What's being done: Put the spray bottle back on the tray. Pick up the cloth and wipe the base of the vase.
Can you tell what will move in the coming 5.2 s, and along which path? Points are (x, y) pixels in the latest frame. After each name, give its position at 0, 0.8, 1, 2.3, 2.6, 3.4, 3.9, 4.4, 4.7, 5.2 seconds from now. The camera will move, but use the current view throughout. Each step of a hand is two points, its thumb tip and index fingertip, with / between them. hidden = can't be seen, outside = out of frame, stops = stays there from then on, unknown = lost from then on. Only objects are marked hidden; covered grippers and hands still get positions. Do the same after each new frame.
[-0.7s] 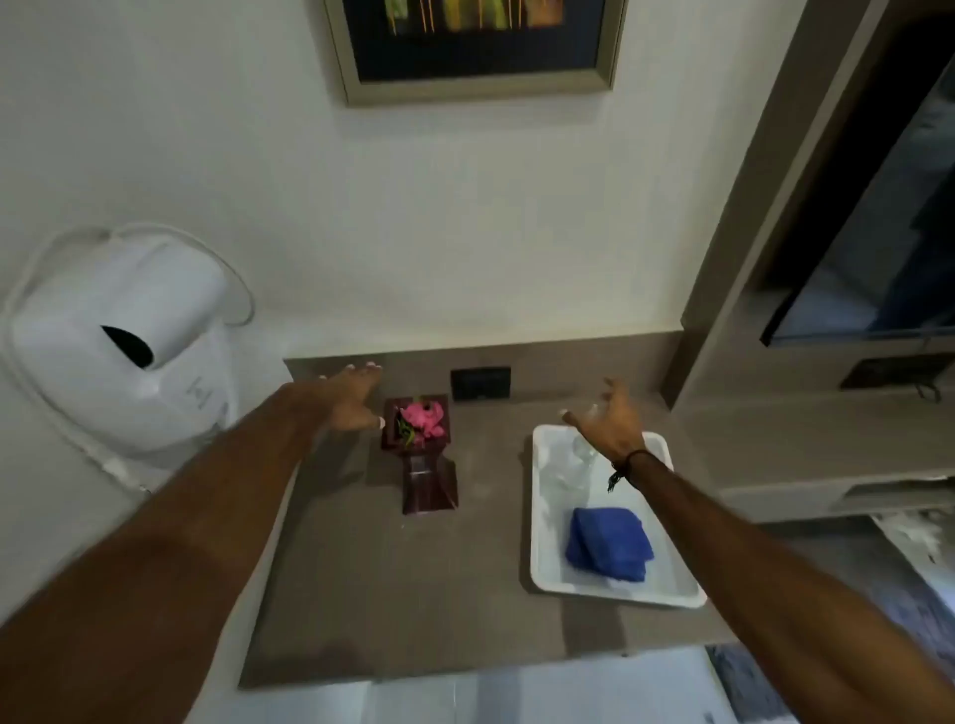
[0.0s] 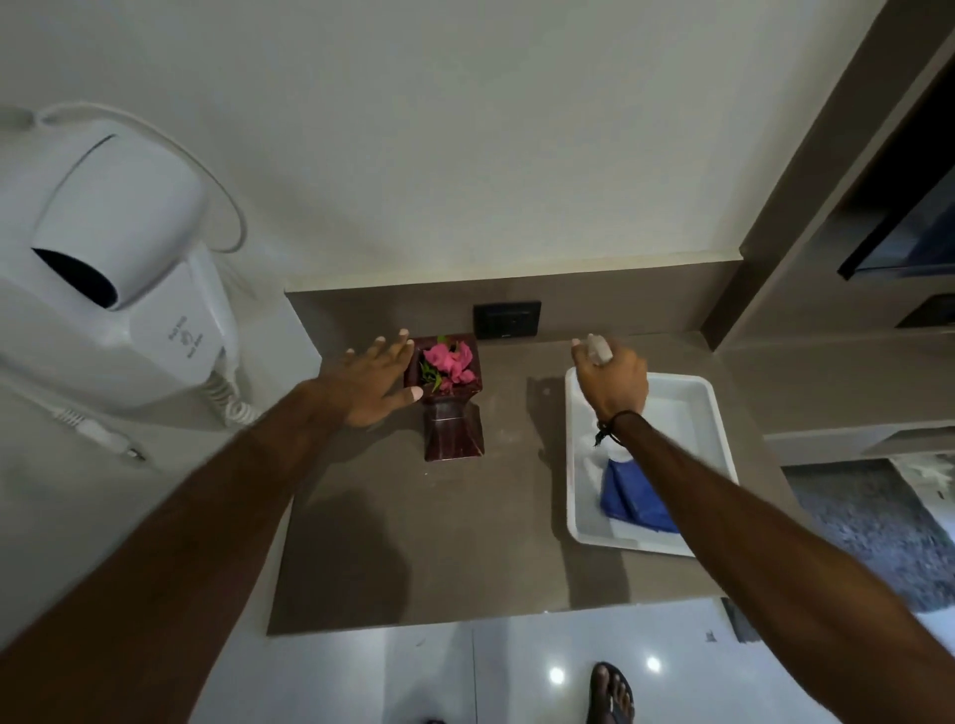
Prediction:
clear spray bottle: (598, 400) (554, 449) (621, 403) (625, 394) stops
blue cloth: (636, 496) (636, 496) (636, 496) (596, 459) (437, 433) (431, 459) (455, 455) (444, 425) (446, 461) (435, 430)
right hand: (580, 339)/(587, 367) (551, 377)/(550, 398) (633, 344)/(622, 360) (597, 434)/(619, 442) (452, 418)/(449, 418) (445, 451)/(455, 461) (472, 448)/(483, 463) (458, 405)/(465, 413) (462, 447)/(472, 455) (453, 416)/(462, 423)

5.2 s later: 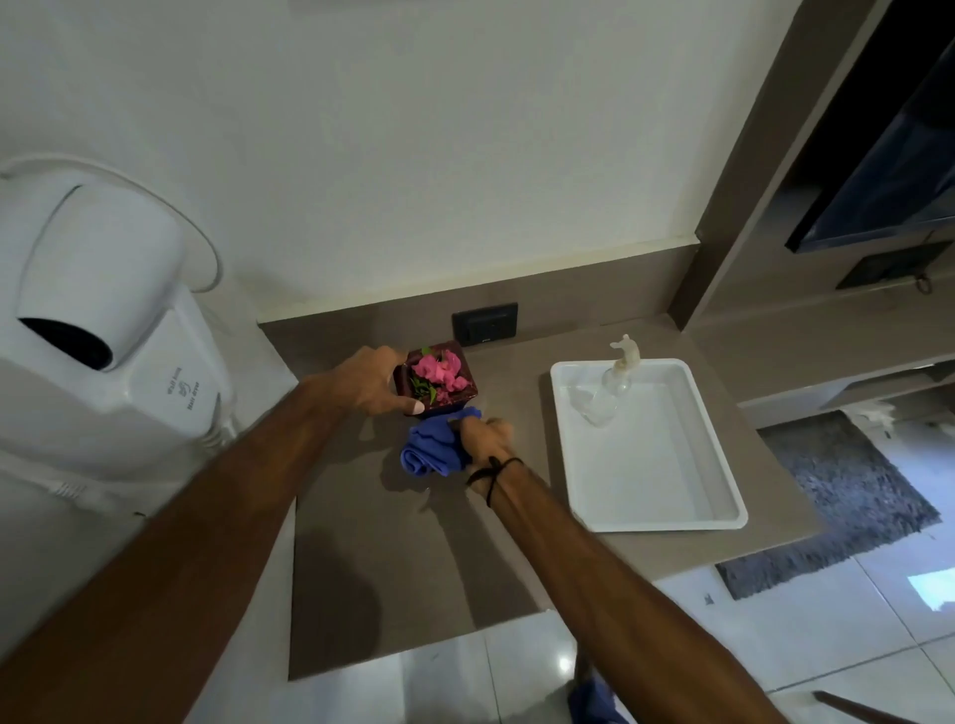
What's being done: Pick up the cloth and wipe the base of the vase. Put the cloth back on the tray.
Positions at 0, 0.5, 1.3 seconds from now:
blue cloth: (436, 443) (551, 435) (639, 472)
left hand: (428, 408)/(415, 367) (504, 356)/(493, 312) (614, 456)/(600, 446)
right hand: (451, 426)/(459, 432) (566, 422)/(555, 415) (652, 460)/(671, 446)

